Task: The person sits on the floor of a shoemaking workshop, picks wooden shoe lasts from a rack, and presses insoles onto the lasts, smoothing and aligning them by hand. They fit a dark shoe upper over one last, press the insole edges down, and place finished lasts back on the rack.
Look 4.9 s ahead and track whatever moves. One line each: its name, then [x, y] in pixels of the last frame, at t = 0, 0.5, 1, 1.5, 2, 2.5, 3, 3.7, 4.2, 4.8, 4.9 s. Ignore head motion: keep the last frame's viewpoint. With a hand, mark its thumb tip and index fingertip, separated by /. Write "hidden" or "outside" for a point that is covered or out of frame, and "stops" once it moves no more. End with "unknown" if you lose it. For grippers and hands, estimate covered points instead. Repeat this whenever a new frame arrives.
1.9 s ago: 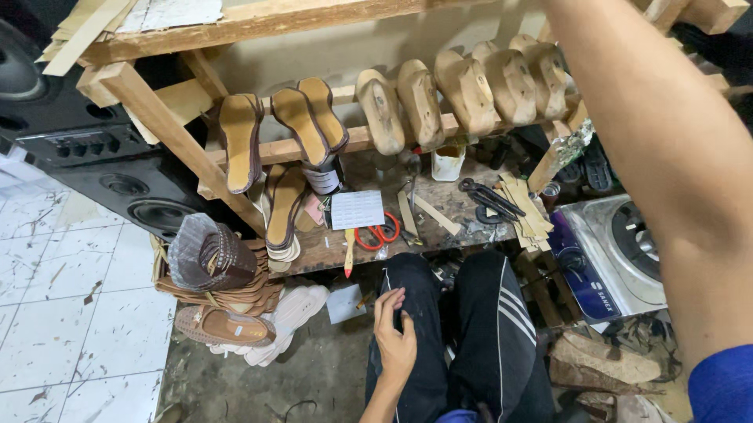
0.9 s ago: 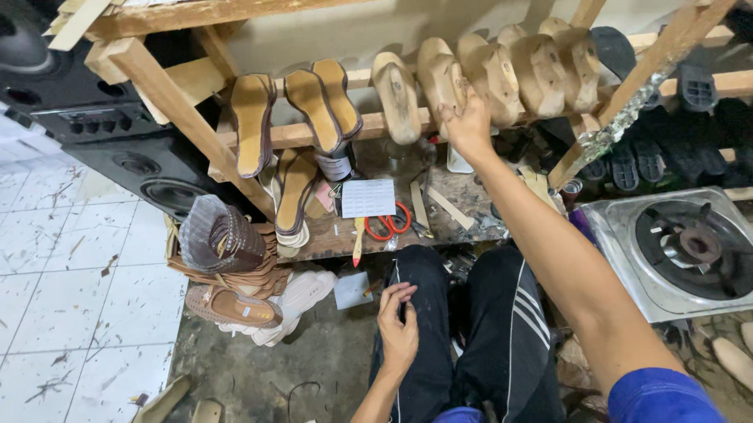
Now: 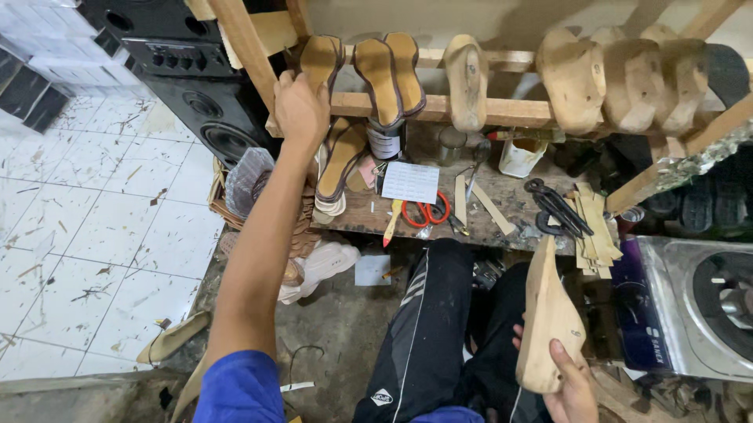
wooden shoe last: [548, 317] [558, 320] [556, 319] [532, 321] [485, 328] [485, 343] [461, 267] [467, 256] [464, 259] [485, 307] [487, 308]
tan and brown insole: [319, 68] [317, 70] [305, 51] [418, 289] [452, 254] [470, 259] hidden hidden hidden [463, 235] [464, 234]
left hand: [323, 83]/[306, 72] [340, 101]/[307, 57] [336, 77]/[304, 24] [388, 261]/[428, 239] [451, 304]/[494, 267] [484, 346]/[493, 275] [431, 218]/[471, 214] [438, 210]/[479, 208] [441, 224]/[473, 214] [444, 262]/[506, 254] [445, 266]/[507, 257]
right hand: [551, 338]/[542, 312] [560, 343]/[547, 320] [556, 343]/[545, 320] [531, 351]/[536, 329] [477, 386]/[514, 353] [469, 397]/[514, 369] [510, 363]/[509, 315] [497, 350]/[510, 320] [497, 363]/[493, 318] [502, 408]/[496, 342] [501, 408]/[495, 343]

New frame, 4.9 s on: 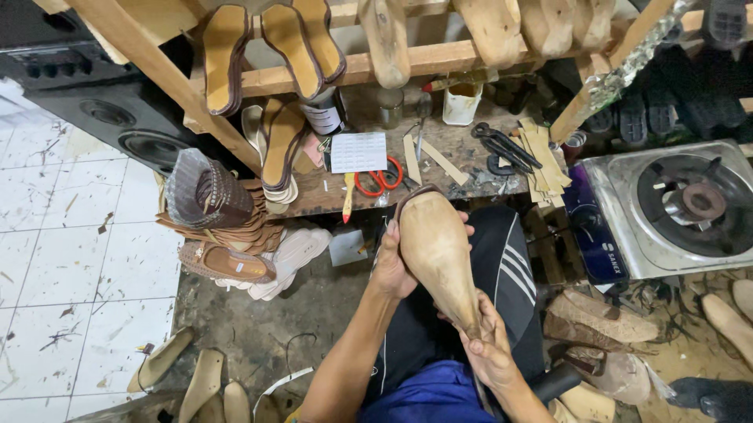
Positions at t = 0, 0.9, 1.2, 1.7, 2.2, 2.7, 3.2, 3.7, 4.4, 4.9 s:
wooden shoe last: [440, 258] [475, 236] [482, 237] [441, 234] [448, 213] [451, 212] [445, 216] [422, 226] [398, 253] [367, 308]
tan and brown insole: [414, 192] [477, 216] [428, 223] [451, 217] [446, 228] [449, 233] [444, 234] [422, 244] [398, 271] [370, 333]
left hand: [389, 229]/[451, 206] [466, 234]/[502, 209] [487, 246]/[494, 213] [417, 210]/[408, 184] [415, 250]/[409, 214] [413, 255]/[406, 220] [408, 258]/[399, 223] [383, 268]/[369, 232] [360, 285]/[347, 245] [307, 286]/[328, 292]
right hand: [470, 346]/[460, 288] [519, 257]/[538, 233] [508, 246]/[502, 220] [489, 246]/[440, 221] [484, 256]/[434, 230] [498, 168]/[492, 158] [497, 165]/[497, 160] [526, 305]/[518, 300] [488, 288]/[484, 280] [472, 243]/[473, 238]

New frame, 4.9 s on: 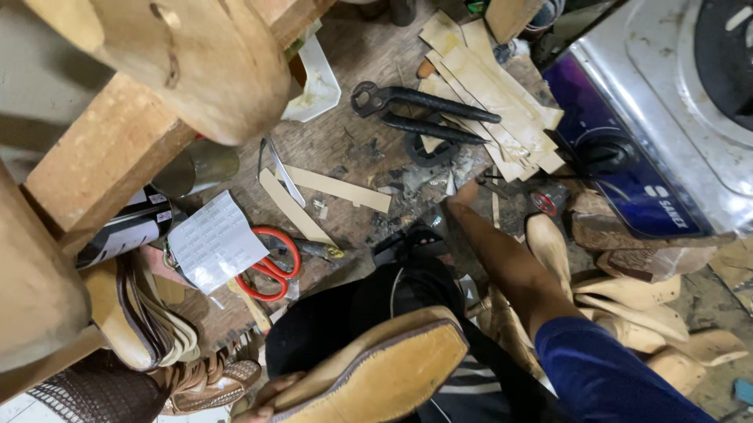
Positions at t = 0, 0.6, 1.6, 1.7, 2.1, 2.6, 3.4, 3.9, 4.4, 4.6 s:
wooden shoe last: [359, 352] [378, 348] [404, 331] [402, 334] [400, 340] [478, 365] [418, 321] [391, 353] [407, 352] [377, 356]
tan and brown insole: [376, 382] [400, 382] [419, 349] [416, 353] [405, 359] [454, 343] [443, 340] [411, 367] [424, 364] [398, 371]
left hand: [277, 388]/[307, 366] [303, 390]/[323, 371] [383, 394]/[339, 354] [385, 397]/[340, 357] [389, 397]/[344, 352] [389, 391]/[342, 347] [386, 382]/[345, 345] [380, 406]/[337, 367] [395, 406]/[352, 362] [392, 399]/[347, 360]
right hand: [439, 180]/[437, 172] [418, 183]/[414, 172] [566, 401]/[548, 391] [520, 416]/[508, 411] [423, 411]/[417, 409] [336, 419]/[335, 402] [344, 404]/[336, 405] outside outside outside

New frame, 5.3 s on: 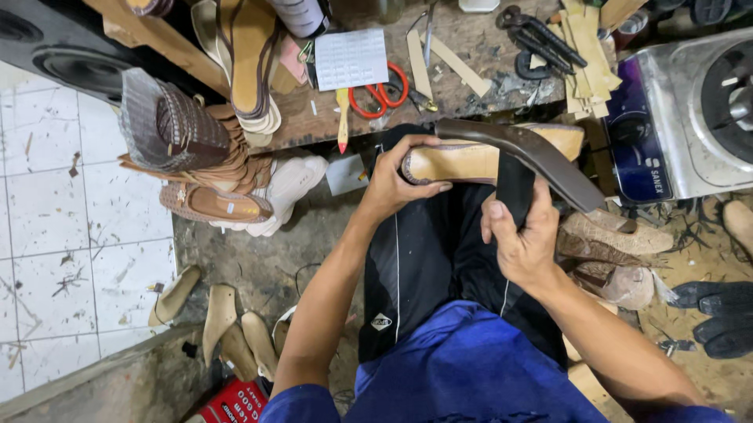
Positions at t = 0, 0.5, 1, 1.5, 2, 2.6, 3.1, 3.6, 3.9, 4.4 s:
wooden shoe last: [476, 180] [496, 132] [500, 135] [484, 224] [463, 221] [433, 92] hidden hidden hidden hidden
wooden shoe last: outside outside outside outside outside outside outside outside outside [488, 97]
tan and brown insole: [482, 160] [506, 152] [501, 159] [456, 129] [421, 138] outside hidden hidden hidden hidden
black-handled cobbler's hammer: [515, 167] [482, 173] [532, 343] stops
left hand: [446, 187]/[433, 143] [442, 184]/[435, 138] [483, 189]/[528, 139] [496, 225]/[492, 140] [464, 218]/[470, 146] [507, 230]/[378, 103] unknown
right hand: [489, 194]/[497, 166] [469, 207]/[481, 171] [565, 268]/[560, 258] [475, 288]/[521, 253] [475, 309]/[504, 246] [447, 248]/[512, 167] [488, 269]/[488, 251] [502, 295]/[498, 293] [519, 272]/[517, 255] [529, 191]/[540, 130]

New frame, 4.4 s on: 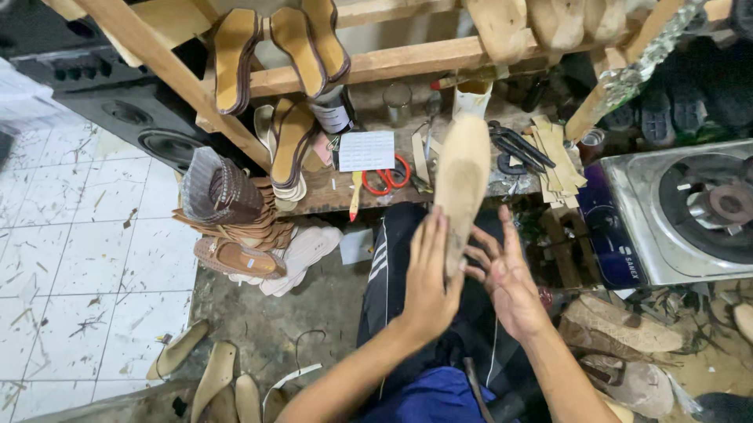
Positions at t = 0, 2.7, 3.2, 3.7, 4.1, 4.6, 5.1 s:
wooden shoe last: [461, 188] [496, 267] [496, 267] [498, 266] [504, 275] [438, 278] [437, 296]
tan and brown insole: [233, 60] [241, 60] [233, 49] [240, 40] [376, 254] [393, 215] [401, 226]
left hand: [463, 260]/[442, 211] [256, 76]/[218, 38] [252, 64]/[204, 8] [246, 86]/[206, 45] [366, 257]/[373, 217] [388, 262]/[438, 236] [421, 303]/[443, 256]
right hand: [493, 262]/[505, 215] [495, 313]/[518, 267] [496, 314]/[517, 266] [497, 312]/[521, 267] [500, 312]/[513, 280] [444, 340]/[467, 291] [433, 352]/[458, 307]

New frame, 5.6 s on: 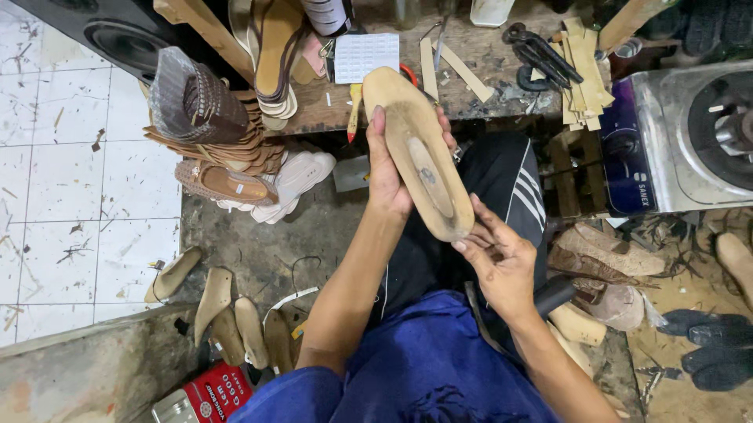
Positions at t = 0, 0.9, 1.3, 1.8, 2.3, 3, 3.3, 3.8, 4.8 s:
wooden shoe last: [418, 153] [478, 175] [454, 168] [438, 173] [442, 147] [431, 190] [430, 188] [435, 189] [443, 186]
tan and brown insole: [428, 141] [433, 144] [459, 148] [443, 152] [438, 168] [438, 172] [438, 171] [441, 172] [449, 168]
black pincers: [541, 54] [541, 54] [541, 54] [541, 54] [541, 54] [556, 47] [574, 69] [570, 61] [570, 61]
left hand: [373, 108]/[429, 99] [494, 178]/[519, 123] [437, 120]/[446, 66] [405, 177]/[395, 130] [391, 189]/[382, 151] [392, 194]/[383, 156] [392, 193]/[383, 155] [393, 193]/[385, 155] [403, 188]/[394, 149]
right hand: [458, 243]/[474, 200] [520, 202]/[514, 162] [493, 185]/[448, 147] [480, 186]/[435, 146] [525, 63]/[524, 57] [549, 67]/[561, 60] [508, 68]/[514, 62] [503, 90]/[506, 82] [500, 100]/[506, 88]

